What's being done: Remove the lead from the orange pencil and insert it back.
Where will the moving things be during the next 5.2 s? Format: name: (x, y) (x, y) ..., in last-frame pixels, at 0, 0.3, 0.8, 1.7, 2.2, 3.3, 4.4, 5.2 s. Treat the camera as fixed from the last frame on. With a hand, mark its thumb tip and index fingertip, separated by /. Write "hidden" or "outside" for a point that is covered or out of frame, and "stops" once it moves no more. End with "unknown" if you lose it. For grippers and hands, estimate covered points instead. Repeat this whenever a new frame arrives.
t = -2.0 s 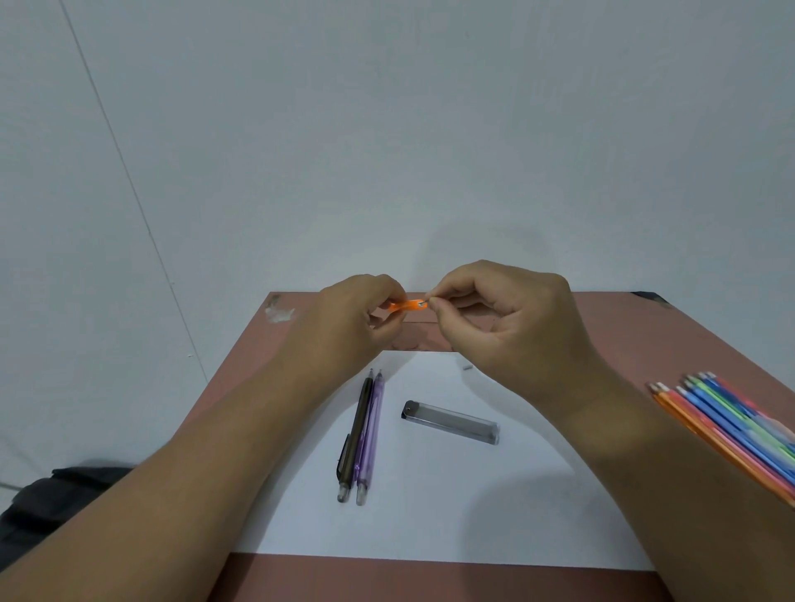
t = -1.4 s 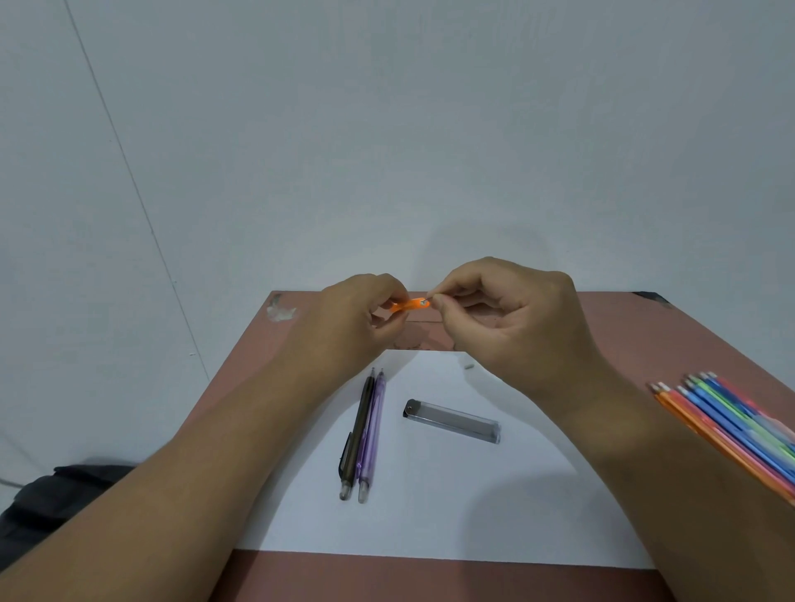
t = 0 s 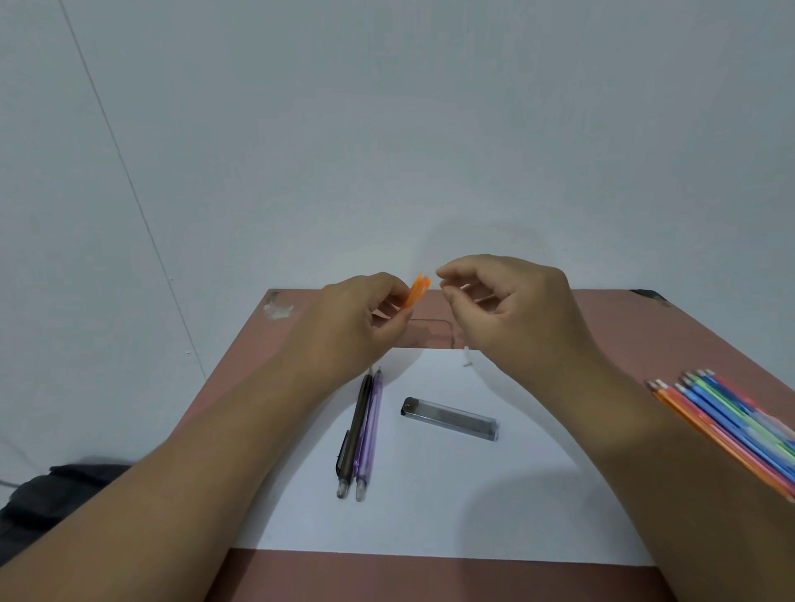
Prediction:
orange mechanical pencil: (410, 299) (411, 293) (394, 304) (394, 308) (402, 310) (389, 311) (394, 310) (423, 307)
small white pencil eraser: (467, 365) (467, 365) (466, 365) (449, 307) (457, 315) (440, 316) hidden hidden
clear cap of orange pencil: (466, 353) (466, 353) (466, 353) (466, 353) (466, 353) (451, 318) (447, 310) (464, 286)
left hand: (405, 309)/(410, 302) (401, 308)/(410, 299) (394, 310)/(403, 294) (387, 314)/(401, 302) (386, 317)/(401, 306) (377, 314)/(389, 305) (382, 314)/(393, 302) (402, 315)/(421, 304)
right hand: (457, 288)/(441, 272) (488, 312)/(470, 313) (469, 360)/(465, 359) (458, 310)/(455, 313) (464, 313)/(460, 323) (462, 320)/(458, 317) (455, 312)/(456, 306) (467, 285)/(461, 289)

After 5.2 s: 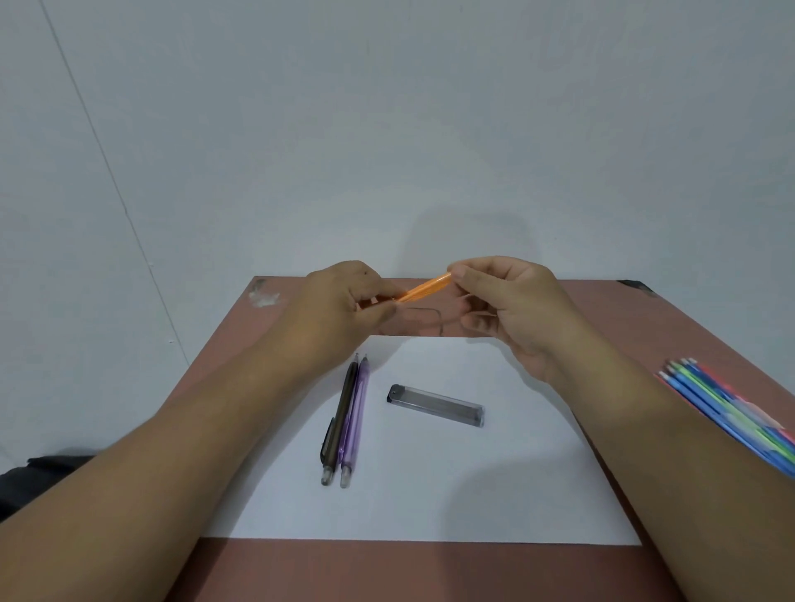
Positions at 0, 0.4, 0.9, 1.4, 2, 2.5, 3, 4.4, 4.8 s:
orange mechanical pencil: (411, 294) (454, 290) (512, 281) (524, 282) (532, 279) stops
clear cap of orange pencil: (453, 273) (488, 243) (562, 235) (586, 241) (592, 243) (597, 245) (600, 242) stops
left hand: (390, 303)/(410, 291) (441, 298)/(452, 300) (417, 248)/(471, 332) (406, 246)/(477, 328) (399, 246)/(475, 321) (395, 244)/(472, 320) (395, 243)/(472, 320) (388, 241)/(471, 317) (388, 242)/(471, 318)
right hand: (456, 273)/(450, 276) (494, 227)/(463, 254) (554, 228)/(547, 250) (573, 235)/(567, 256) (579, 240)/(578, 256) (586, 236)/(578, 255) (586, 236)/(581, 256) (587, 233)/(585, 256) (592, 230)/(583, 256)

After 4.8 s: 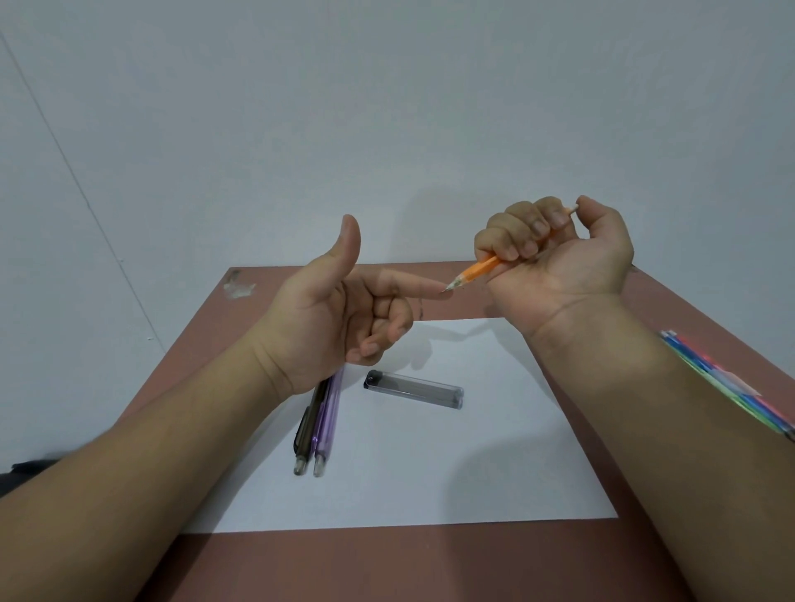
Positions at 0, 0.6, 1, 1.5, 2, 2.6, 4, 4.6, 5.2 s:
orange mechanical pencil: (509, 252) (510, 252) (510, 251) (502, 254) (492, 252) (396, 270) (675, 394) (673, 404) (673, 404)
left hand: (353, 222)/(444, 298) (352, 219)/(443, 297) (405, 288)/(442, 297) (433, 304)/(439, 304) (422, 289)/(429, 294) (329, 254)/(335, 258) (721, 465)/(673, 395) (599, 426)/(575, 349) (303, 423)/(320, 373)
right hand: (566, 203)/(556, 229) (566, 202)/(555, 226) (560, 208)/(559, 228) (554, 210)/(552, 231) (554, 204)/(539, 233) (400, 278)/(404, 273) (691, 394)/(686, 389) (662, 385)/(662, 391) (407, 382)/(403, 360)

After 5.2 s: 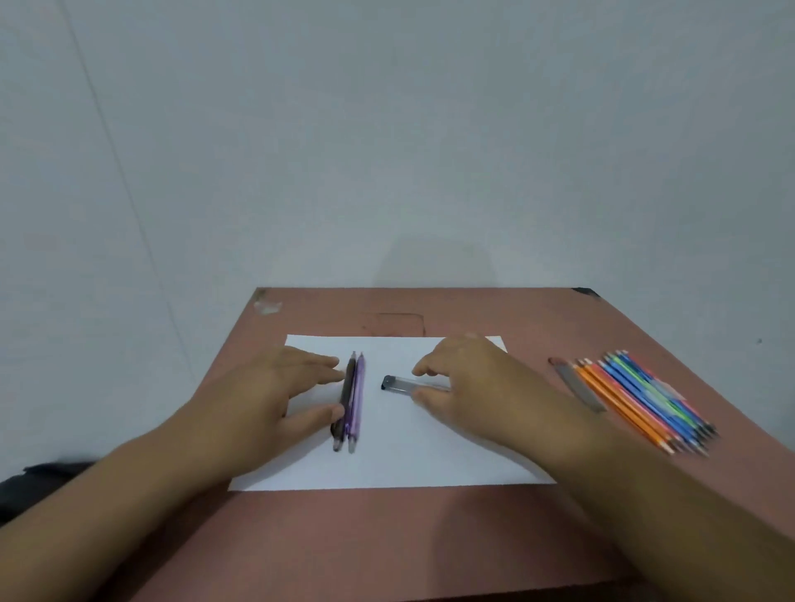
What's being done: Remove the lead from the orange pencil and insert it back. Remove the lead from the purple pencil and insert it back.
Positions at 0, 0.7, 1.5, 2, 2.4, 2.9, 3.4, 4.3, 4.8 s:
purple mechanical pencil: (355, 401) (355, 401) (355, 406) (364, 286) (364, 264) (366, 308) (359, 319) (365, 323) (365, 323)
clear cap of purple pencil: (352, 447) (352, 447) (341, 444) (340, 243) (369, 248) (414, 284) hidden hidden hidden
left hand: (344, 407)/(346, 375) (310, 409)/(318, 385) (291, 396)/(297, 380) (361, 269)/(360, 263) (359, 268)/(368, 273) (361, 308)/(377, 301) (364, 319)/(368, 318) (366, 324)/(376, 318) (363, 324)/(377, 316)
right hand: (415, 382)/(410, 366) (397, 389)/(375, 377) (362, 383)/(363, 389) (372, 296)/(374, 299) (403, 286)/(406, 264) (421, 289)/(416, 282) (443, 336)/(424, 336) (417, 328)/(409, 332) (431, 326)/(425, 329)

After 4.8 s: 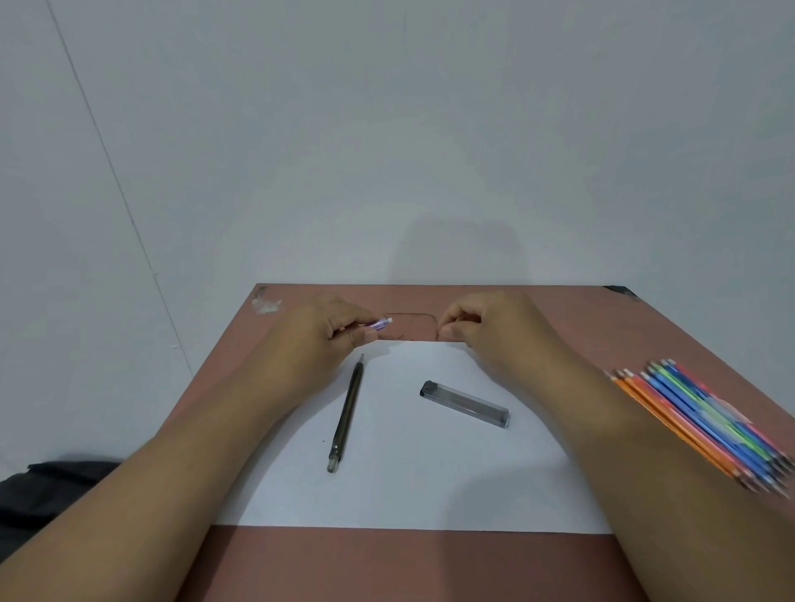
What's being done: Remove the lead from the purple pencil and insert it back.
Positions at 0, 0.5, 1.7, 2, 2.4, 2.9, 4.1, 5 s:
purple mechanical pencil: (373, 326) (373, 326) (396, 331) (397, 330) (393, 326) (405, 313) (444, 341) (444, 341)
clear lead case with black lid: (465, 403) (465, 403) (465, 403) (465, 403) (465, 403) (465, 403) (468, 409) (440, 357)
left hand: (372, 327)/(387, 319) (373, 325)/(385, 318) (397, 332)/(415, 308) (399, 334)/(414, 316) (395, 330)/(402, 320) (367, 326)/(378, 320) (365, 325)/(370, 315) (411, 324)/(421, 319)
right hand: (449, 330)/(442, 334) (463, 346)/(437, 330) (411, 328)/(414, 327) (417, 327)/(418, 328) (424, 317)/(422, 320) (463, 298)/(462, 308) (436, 386)/(449, 375) (423, 341)/(424, 335)

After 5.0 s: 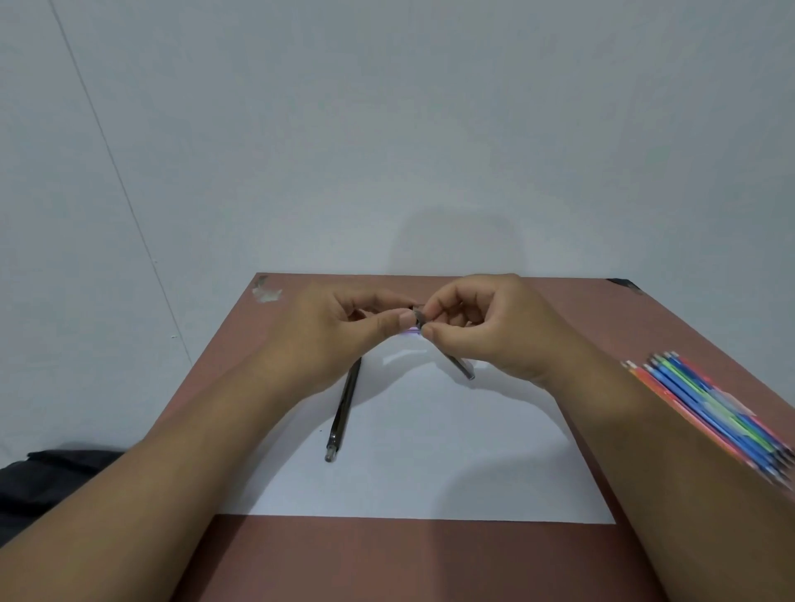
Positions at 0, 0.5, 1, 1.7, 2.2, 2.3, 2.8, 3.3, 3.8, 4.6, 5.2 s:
clear lead case with black lid: (443, 346) (427, 342) (427, 312) (469, 281) (448, 294) (452, 290) (438, 300) (440, 299) (449, 297) (443, 299) (440, 309)
left hand: (414, 312)/(425, 307) (397, 295)/(411, 300) (376, 269)/(396, 271) (359, 255)/(426, 313) (364, 259)/(434, 311) (366, 260)/(434, 314) (365, 261)/(431, 316) stops
right hand: (426, 330)/(427, 324) (420, 343)/(416, 324) (421, 315)/(410, 296) (467, 290)/(440, 263) (462, 298)/(424, 261) (463, 298)/(432, 229) (454, 300)/(413, 269) (451, 303)/(411, 253) (453, 304)/(418, 229) (459, 304)/(425, 285) (452, 304)/(412, 274)

